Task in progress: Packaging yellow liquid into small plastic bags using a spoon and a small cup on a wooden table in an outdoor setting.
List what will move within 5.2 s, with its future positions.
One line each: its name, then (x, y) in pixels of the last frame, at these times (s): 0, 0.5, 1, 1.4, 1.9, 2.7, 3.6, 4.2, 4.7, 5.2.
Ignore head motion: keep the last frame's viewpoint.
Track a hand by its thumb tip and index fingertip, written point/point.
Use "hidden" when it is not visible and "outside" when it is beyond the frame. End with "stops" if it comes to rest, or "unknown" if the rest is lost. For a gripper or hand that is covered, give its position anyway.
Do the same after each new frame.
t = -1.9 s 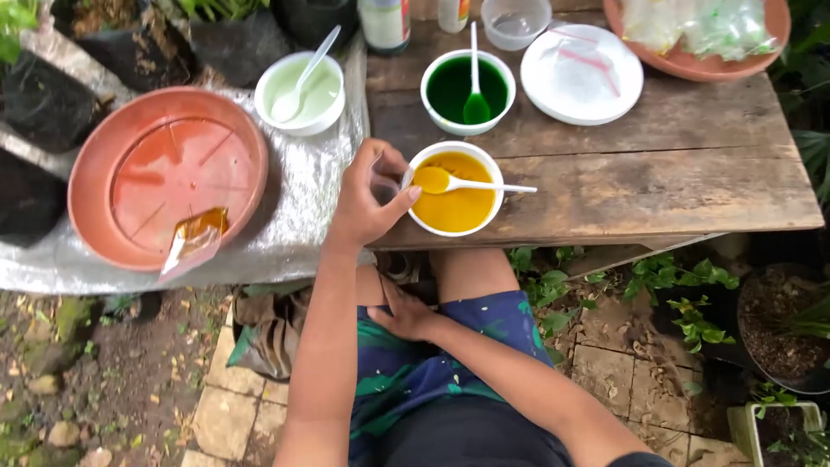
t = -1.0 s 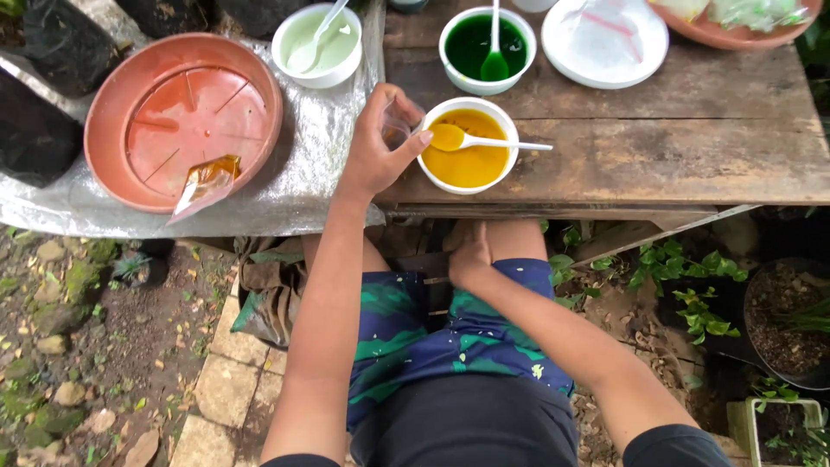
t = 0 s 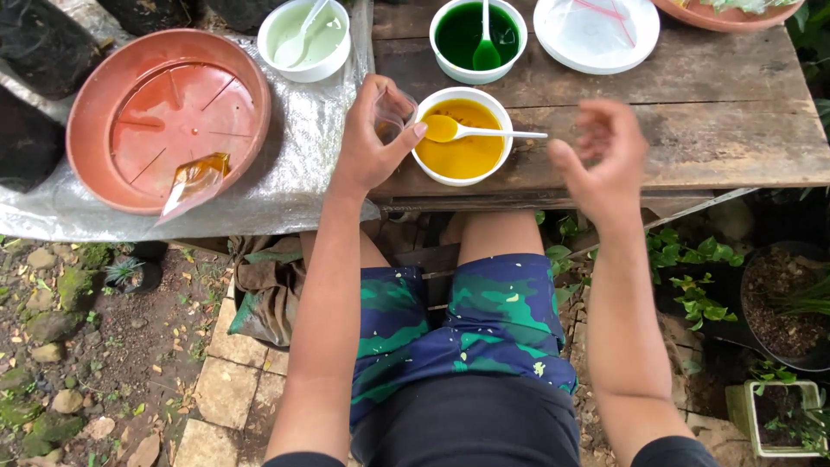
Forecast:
white plastic spoon: (482, 131) (483, 119) (495, 120) (497, 120) (502, 113) (460, 105) (492, 120) (495, 115) (498, 118) (484, 94)
right hand: (551, 136)/(579, 104) (528, 107)/(528, 98) (547, 106)/(542, 107) (549, 108)/(544, 108) (561, 105)/(554, 105) (519, 110)/(515, 105) (554, 105)/(544, 106) (555, 104)/(544, 103) (568, 110)/(556, 108) (556, 93)/(545, 91)

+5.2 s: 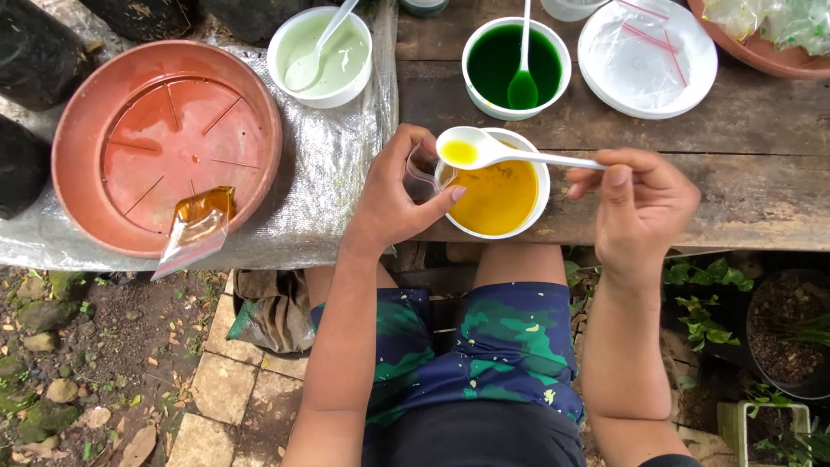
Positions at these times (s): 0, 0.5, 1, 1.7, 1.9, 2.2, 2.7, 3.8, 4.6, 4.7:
right hand: (612, 166)/(595, 155) (604, 166)/(592, 154) (597, 156)/(582, 156) (595, 157)/(582, 152) (595, 157)/(582, 152) (599, 161)/(586, 156) (610, 168)/(596, 157) (604, 163)/(590, 157) stops

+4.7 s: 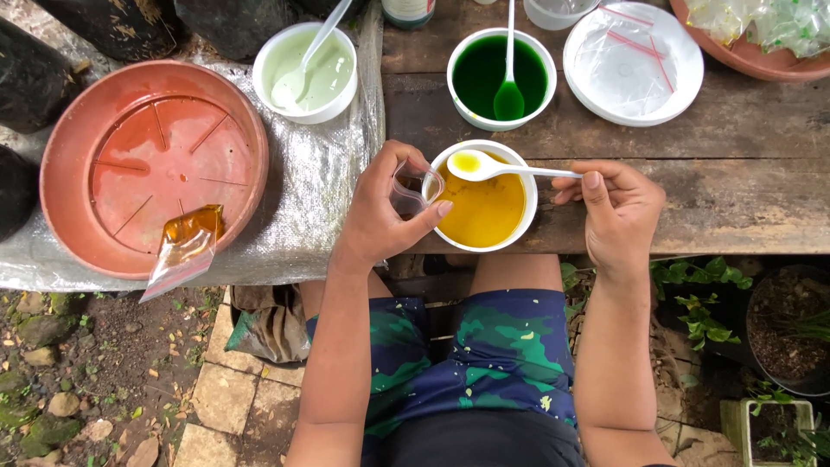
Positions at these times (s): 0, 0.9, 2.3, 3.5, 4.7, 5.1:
white plastic spoon: (519, 170) (476, 184) (511, 173) (515, 174) (489, 179) (512, 154)
right hand: (590, 170)/(577, 162) (545, 201)/(539, 192) (580, 164)/(568, 158) (588, 166)/(571, 161) (561, 198)/(551, 183) (605, 163)/(585, 158)

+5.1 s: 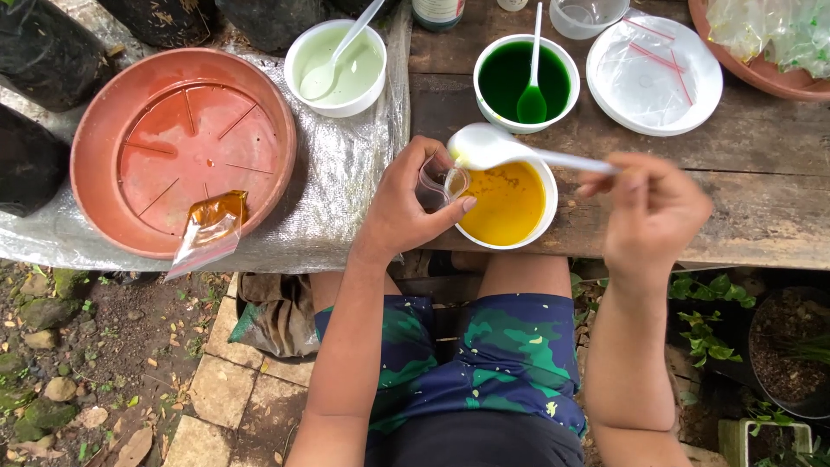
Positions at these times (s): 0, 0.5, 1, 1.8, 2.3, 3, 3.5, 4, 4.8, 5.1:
white plastic spoon: (537, 154) (534, 174) (535, 172) (536, 174) (536, 175) (535, 176) (535, 178) (536, 172) (522, 171) (525, 165)
small clear zip bag: (441, 185) (439, 184) (436, 183) (428, 178) (414, 175) (415, 177) (428, 186) stops
left hand: (470, 198)/(449, 167) (471, 198)/(444, 165) (467, 193)/(435, 167) (463, 188)/(431, 153) (456, 183)/(413, 154) (449, 182)/(411, 149) (458, 203)/(429, 172) (461, 195)/(434, 165) (459, 192)/(444, 158) (459, 194)/(443, 162)
right hand: (629, 166)/(608, 161) (611, 166)/(591, 163) (609, 166)/(590, 163) (611, 169)/(591, 167) (611, 168)/(590, 165) (609, 170)/(588, 168) (610, 169)/(589, 168) (612, 169)/(591, 166) (605, 184)/(592, 175) (626, 172)/(608, 160)

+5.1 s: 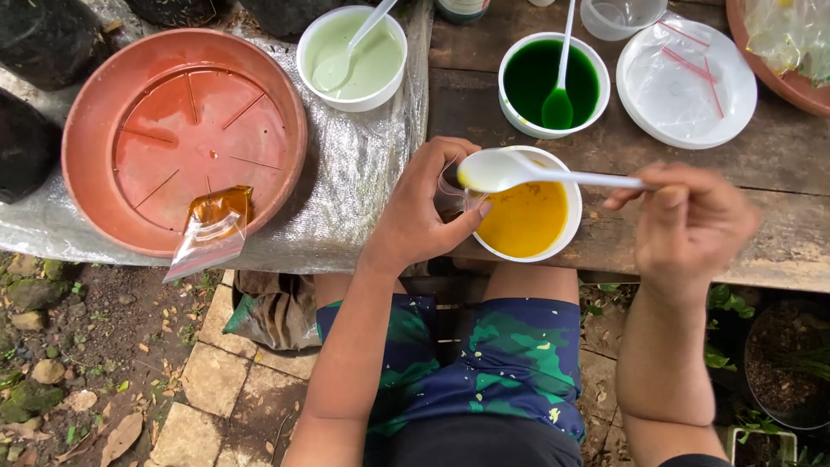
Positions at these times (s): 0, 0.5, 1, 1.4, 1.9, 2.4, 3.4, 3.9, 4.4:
right hand: (667, 191)/(646, 176) (636, 174)/(617, 175) (633, 176)/(615, 176) (639, 175)/(617, 174) (663, 176)/(635, 173) (651, 194)/(625, 186) (638, 176)/(612, 175) stops

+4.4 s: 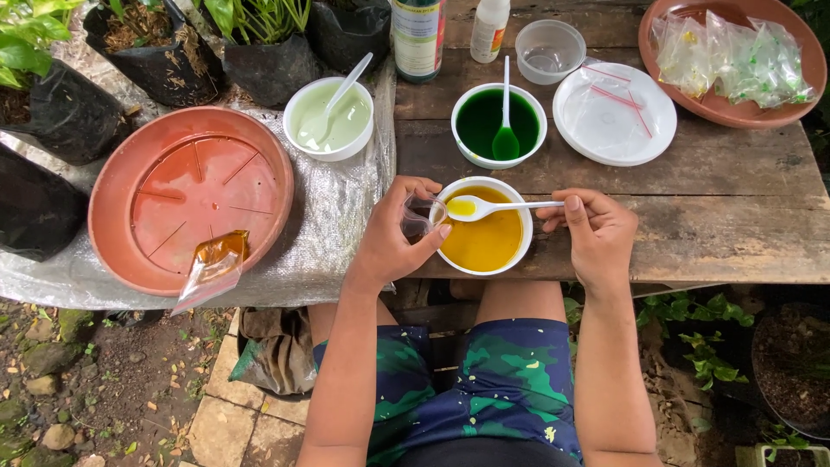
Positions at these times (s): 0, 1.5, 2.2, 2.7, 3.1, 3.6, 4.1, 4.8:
white plastic spoon: (507, 206) (489, 198) (517, 209) (511, 207) stops
right hand: (573, 192)/(553, 191) (559, 197)/(543, 195) (592, 194)/(571, 196) (578, 195)/(561, 192) stops

